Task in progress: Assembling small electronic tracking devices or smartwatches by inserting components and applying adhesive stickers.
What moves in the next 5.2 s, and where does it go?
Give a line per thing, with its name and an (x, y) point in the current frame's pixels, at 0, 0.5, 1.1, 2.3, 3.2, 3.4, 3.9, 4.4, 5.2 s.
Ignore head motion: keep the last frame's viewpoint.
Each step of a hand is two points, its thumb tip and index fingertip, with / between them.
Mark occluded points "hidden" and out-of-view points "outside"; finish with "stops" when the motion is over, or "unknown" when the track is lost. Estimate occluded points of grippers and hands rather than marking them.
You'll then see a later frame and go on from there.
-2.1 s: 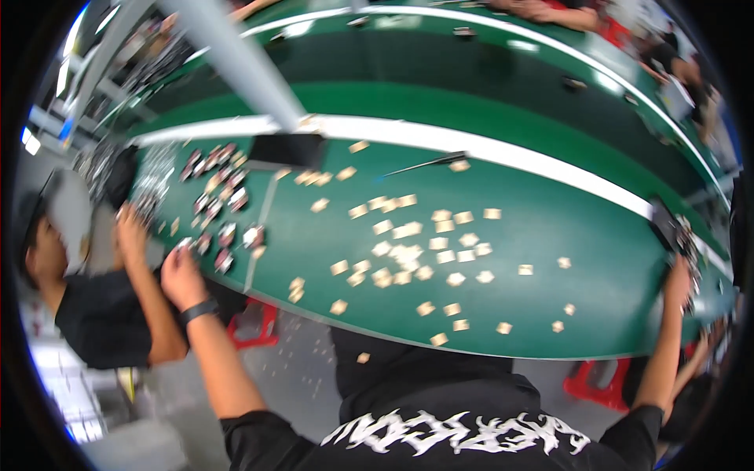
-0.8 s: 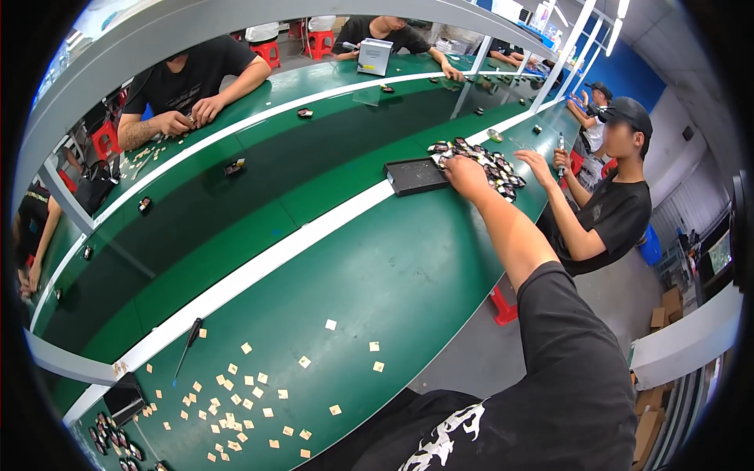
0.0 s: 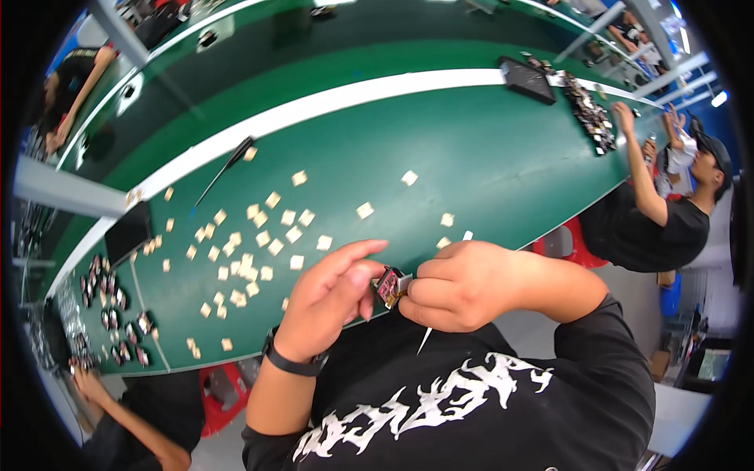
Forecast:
small black watch casing: (389, 286) (313, 297) (313, 288) (320, 299) (317, 295) (315, 295) (316, 292) (312, 291) (297, 292)
metal tweezers: (425, 338) (374, 271) (340, 291) (385, 283) (352, 288) (347, 299) (342, 292) (355, 269) hidden
tan square sticker backing: hidden hidden hidden (369, 284) (333, 286) (337, 317) (356, 290) (342, 264) (397, 219)
left hand: (355, 268)/(371, 244) (315, 305)/(307, 282) (307, 296)/(302, 283) (310, 303)/(309, 291) (317, 301)/(304, 294) (317, 303)/(304, 287) (317, 304)/(308, 287) (312, 305)/(305, 284) (301, 299)/(291, 279)
right hand: (428, 302)/(422, 296) (366, 286)/(358, 264) (357, 299)/(357, 294) (357, 308)/(359, 281) (336, 298)/(332, 279) (336, 304)/(331, 288) (332, 298)/(332, 292) (322, 290)/(339, 298) (386, 233)/(393, 248)

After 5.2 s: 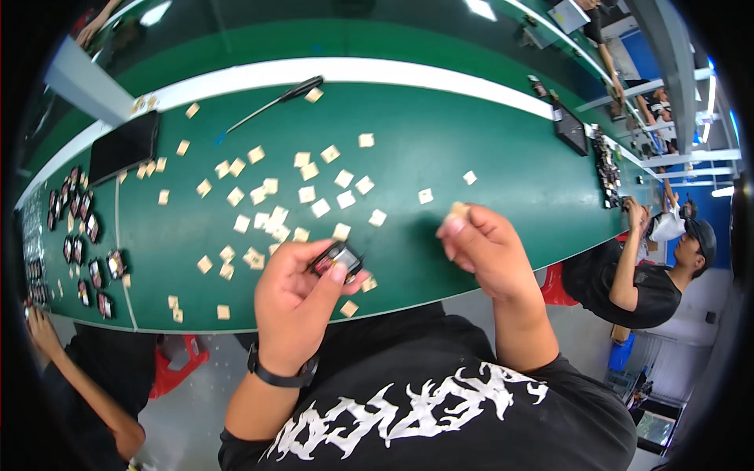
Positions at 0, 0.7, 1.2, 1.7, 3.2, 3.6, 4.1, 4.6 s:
small black watch casing: (337, 261) (316, 277) (182, 294) (74, 306) hidden hidden hidden hidden
small black watch casing: hidden (525, 85) (524, 81) (490, 137) (338, 262) (337, 261) (340, 265) (347, 265)
metal tweezers: hidden hidden hidden hidden (367, 255) (366, 260) (383, 253) (395, 260)
left hand: (340, 270)/(332, 245) (324, 272)/(309, 254) (186, 298)/(165, 281) (72, 306)/(70, 308) (343, 272)/(311, 225) (342, 269)/(297, 214) (345, 275)/(306, 213) (345, 275)/(346, 239)
right hand: (446, 221)/(444, 238) (586, 170)/(588, 176) (527, 89)/(525, 70) (508, 152)/(508, 129) (385, 267)/(384, 254) (381, 271)/(381, 255) (365, 270)/(366, 258) (375, 271)/(384, 261)

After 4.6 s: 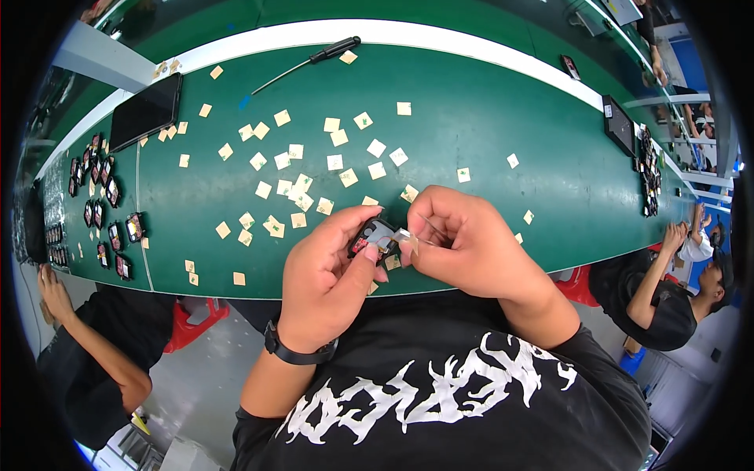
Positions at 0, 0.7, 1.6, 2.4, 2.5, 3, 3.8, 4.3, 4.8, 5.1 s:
small black watch casing: (375, 239) (380, 238) (382, 241) (384, 241) (386, 242) (385, 240) (381, 236) (378, 245) (362, 230) (358, 238)
metal tweezers: (426, 240) (426, 244) (400, 279) (402, 288) (403, 293) (434, 241) (425, 238) (421, 212) (460, 180) (511, 91)
left hand: (371, 250)/(376, 211) (375, 247)/(381, 217) (377, 257)/(384, 221) (374, 256)/(383, 222) (374, 256)/(384, 224) (376, 252)/(381, 222) (376, 253)/(379, 220) (372, 264)/(382, 231) (368, 242)/(365, 208) (359, 250)/(358, 214)
right hand: (404, 250)/(415, 240) (406, 250)/(411, 242) (417, 262)/(407, 247) (422, 265)/(408, 252) (420, 266)/(413, 256) (416, 248)/(421, 224) (400, 244)/(396, 231) (388, 249)/(408, 242) (451, 189)/(453, 194) (499, 98)/(505, 100)

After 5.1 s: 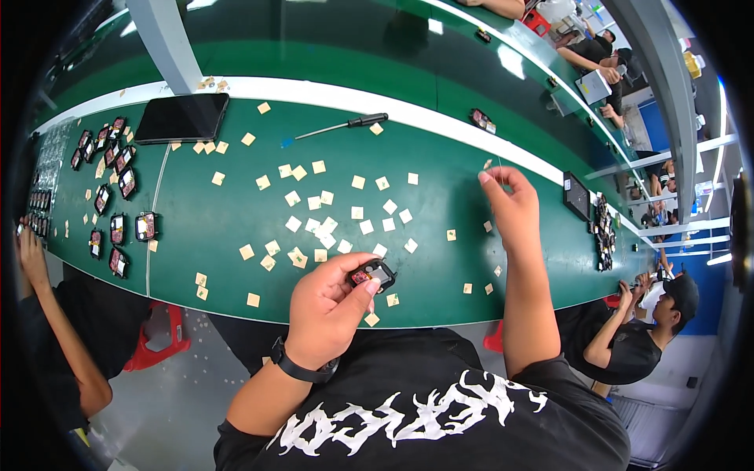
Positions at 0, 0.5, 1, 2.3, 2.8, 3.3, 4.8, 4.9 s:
small black watch casing: (371, 277) (204, 261) (82, 235) hidden hidden hidden hidden hidden
small black watch casing: (483, 120) (481, 119) (470, 122) (366, 279) (369, 278) (348, 278) (343, 275) (338, 276)
metal tweezers: (492, 172) hidden hidden (409, 280) (383, 281) (396, 283) (393, 257) (390, 253)
left hand: (374, 286)/(374, 257) (207, 273)/(194, 245) (80, 237)/(78, 235) (350, 296)/(357, 267) (351, 292)/(362, 262) (343, 288)/(356, 263) (342, 289)/(347, 263) (342, 287)/(348, 262)
right hand: (483, 177)/(487, 179) (483, 127)/(494, 124) (477, 134)/(484, 126) (397, 285)/(417, 286) (395, 290)/(402, 284) (382, 297)/(392, 282) (355, 276)/(365, 269) (351, 276)/(361, 268)

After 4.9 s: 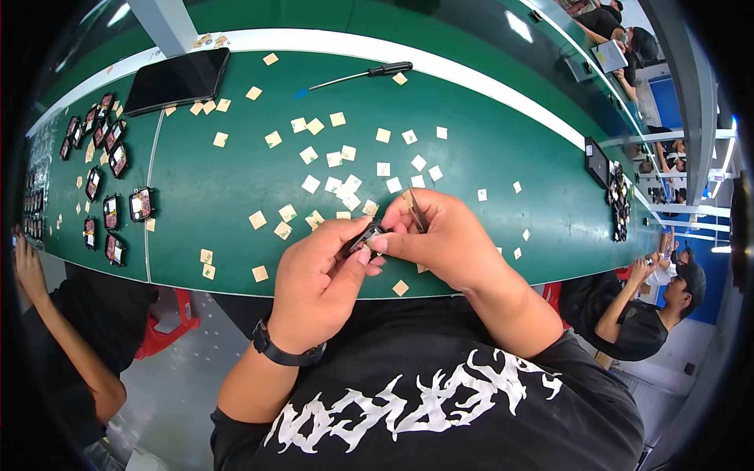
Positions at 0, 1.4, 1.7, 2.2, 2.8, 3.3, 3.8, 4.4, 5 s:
small black watch casing: (364, 240) (316, 227) (121, 267) (79, 226) stops
small black watch casing: hidden hidden (608, 203) (587, 211) (395, 227) (389, 242) (397, 245) (399, 251) (411, 252)
metal tweezers: (417, 212) hidden hidden hidden (428, 259) (455, 243) (420, 245) (458, 251) (419, 260)
left hand: (365, 251)/(371, 223) (319, 236)/(298, 206) (123, 269)/(108, 259) (69, 227)/(73, 231) (382, 242)/(398, 202) (398, 247)/(388, 205) (399, 258)/(390, 214) (396, 265)/(404, 222) (391, 270)/(407, 217)
right hand: (375, 239)/(385, 229) (606, 203)/(607, 209) (600, 199)/(599, 209) (583, 224)/(586, 219) (395, 258)/(421, 213) (444, 248)/(459, 247) (433, 255)/(442, 249) (446, 263)/(450, 230) (444, 271)/(438, 253)

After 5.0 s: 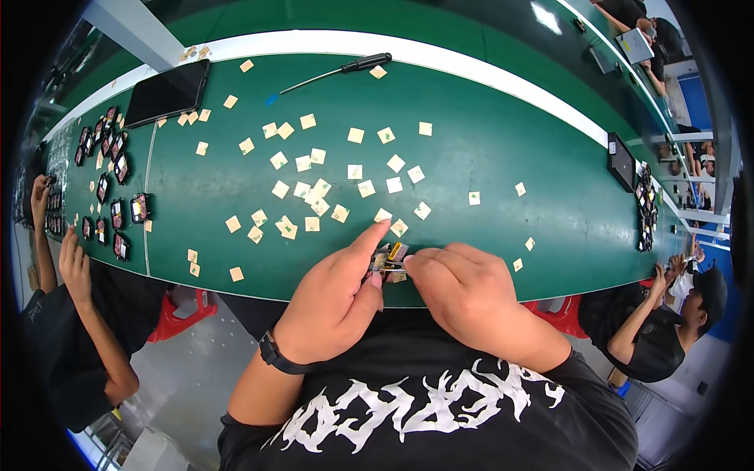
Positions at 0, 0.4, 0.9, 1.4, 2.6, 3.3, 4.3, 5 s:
small black watch casing: (386, 261) (384, 268) (379, 269) (385, 269) (375, 259) (361, 260) (346, 257) (340, 247)
metal tweezers: (396, 270) (401, 278) (421, 289) (424, 277) (407, 239) hidden hidden hidden
left hand: (365, 279)/(384, 223) (366, 286)/(389, 228) (367, 280)/(386, 228) (372, 282)/(391, 230) (372, 276)/(383, 231) (344, 284)/(368, 224) (353, 261)/(355, 229) (345, 258)/(342, 224)
right hand: (426, 283)/(416, 264) (414, 288)/(413, 271) (412, 287)/(406, 268) (401, 283)/(397, 271) (383, 261)/(392, 264) (502, 232)/(494, 253) (642, 191)/(648, 189) (633, 191)/(640, 170)

